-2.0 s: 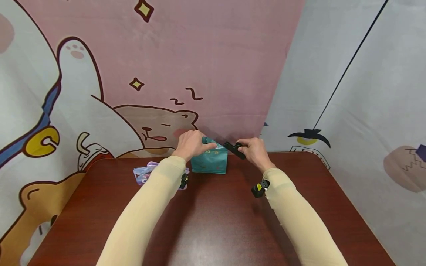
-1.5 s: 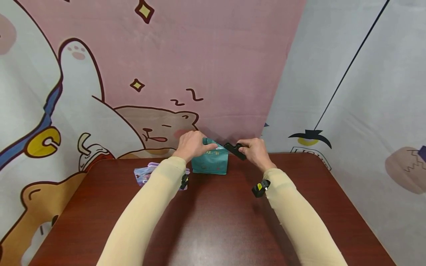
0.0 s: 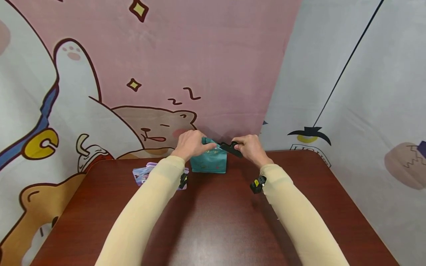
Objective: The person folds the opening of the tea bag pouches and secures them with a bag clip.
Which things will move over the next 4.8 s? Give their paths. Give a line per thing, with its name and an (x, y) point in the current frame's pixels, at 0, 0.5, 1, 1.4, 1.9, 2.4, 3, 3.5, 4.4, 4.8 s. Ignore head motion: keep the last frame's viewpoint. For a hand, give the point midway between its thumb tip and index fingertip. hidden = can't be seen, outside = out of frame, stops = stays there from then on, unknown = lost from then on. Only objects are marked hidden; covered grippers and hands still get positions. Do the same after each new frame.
black bag clip: (231, 149) (231, 149) (229, 149) (228, 149) (228, 148) (226, 147) (223, 146) (221, 144) (218, 143) (218, 143)
right hand: (238, 144) (237, 144) (236, 143) (235, 143) (235, 142) (232, 141) (230, 139) (228, 138) (224, 138) (224, 138)

